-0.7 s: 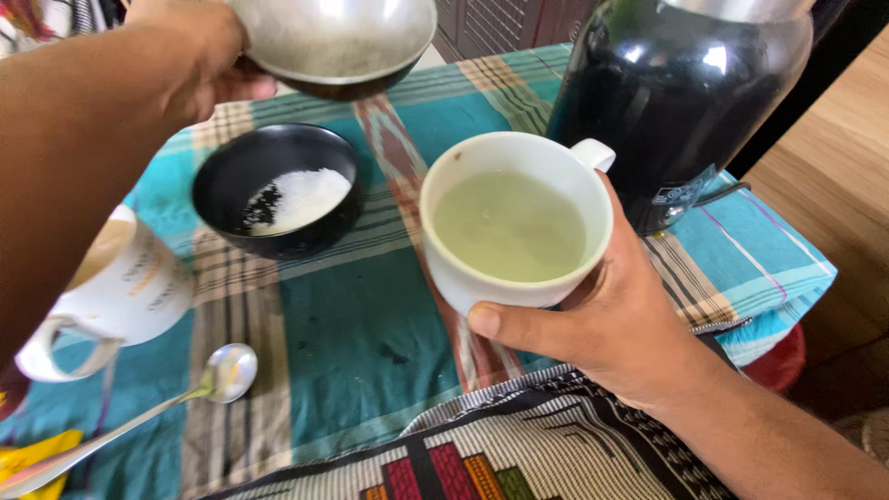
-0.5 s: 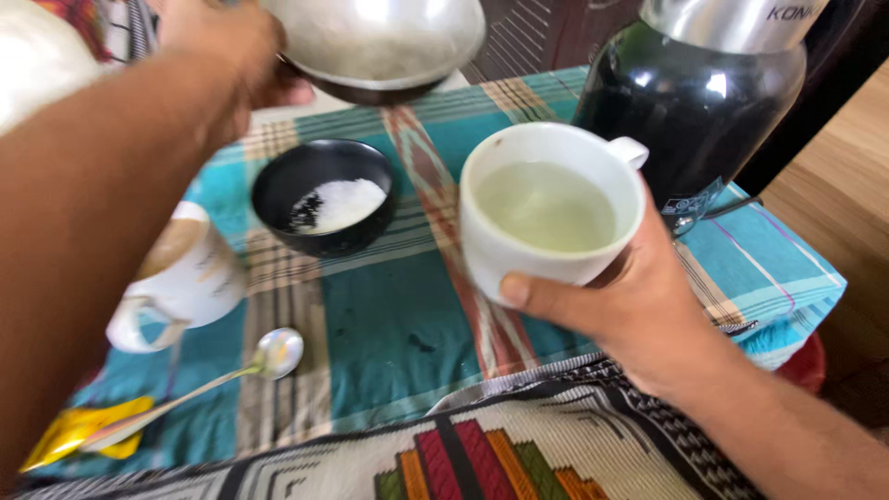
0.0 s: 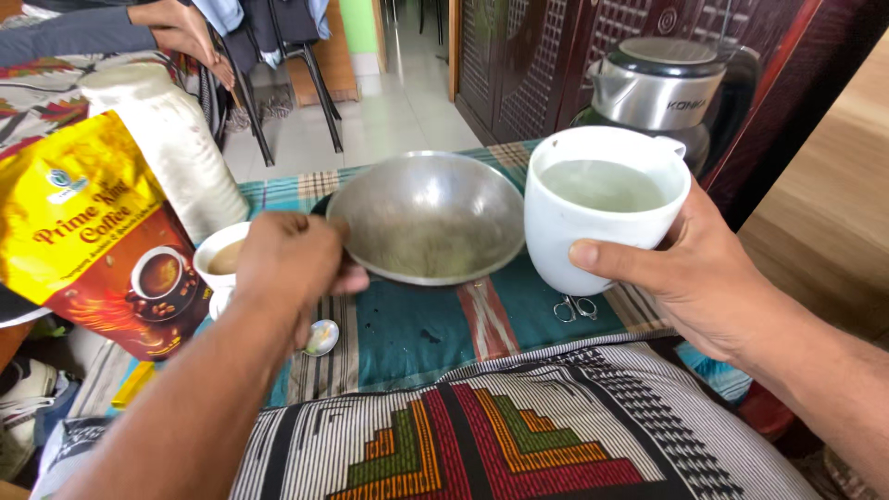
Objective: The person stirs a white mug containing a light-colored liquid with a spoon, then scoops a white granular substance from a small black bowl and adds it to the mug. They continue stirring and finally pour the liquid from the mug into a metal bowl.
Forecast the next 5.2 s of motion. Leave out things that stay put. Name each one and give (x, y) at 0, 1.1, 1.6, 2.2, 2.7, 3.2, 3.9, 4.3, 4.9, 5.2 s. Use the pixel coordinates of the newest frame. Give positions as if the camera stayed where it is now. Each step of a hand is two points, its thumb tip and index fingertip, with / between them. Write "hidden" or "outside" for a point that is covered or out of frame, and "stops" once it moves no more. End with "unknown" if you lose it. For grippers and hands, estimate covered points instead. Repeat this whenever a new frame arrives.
large plain white mug: (604, 208) (647, 223) (630, 197) (608, 201) (603, 190) (596, 188) (587, 199) (593, 170) (591, 184) (598, 196)
metal bowl: (428, 218) (487, 287) (507, 283) (497, 288) stops
left hand: (332, 227)/(349, 251) (427, 292)/(379, 243) (457, 284)/(427, 230) (467, 295)/(437, 242) (468, 298)/(439, 239) (465, 297)/(455, 254) (449, 272)/(432, 230) (437, 260)/(417, 222) (425, 241)/(401, 219) (419, 237)/(398, 213)
right hand: (583, 253)/(599, 167) (620, 267)/(645, 182) (611, 253)/(646, 147) (589, 263)/(619, 151) (591, 266)/(631, 156) (604, 261)/(655, 168) (613, 265)/(596, 142) (634, 227)/(597, 120) (622, 251)/(614, 127) (621, 262)/(623, 145)

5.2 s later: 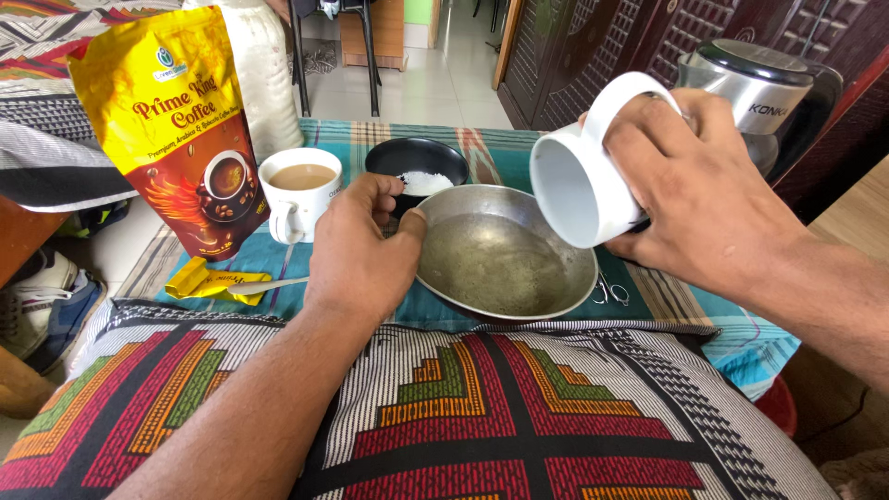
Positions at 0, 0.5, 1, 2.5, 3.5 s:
large plain white mug: (592, 178) (632, 143) (655, 134) (570, 162) (574, 146)
left hand: (415, 214)/(394, 190) (411, 186)/(399, 177) (485, 138)/(519, 169) (451, 134)/(545, 178) (446, 144)/(528, 141)
right hand: (612, 244)/(618, 127) (589, 228)/(668, 103) (585, 226)/(636, 119) (536, 253)/(567, 140) (551, 276)/(587, 29)

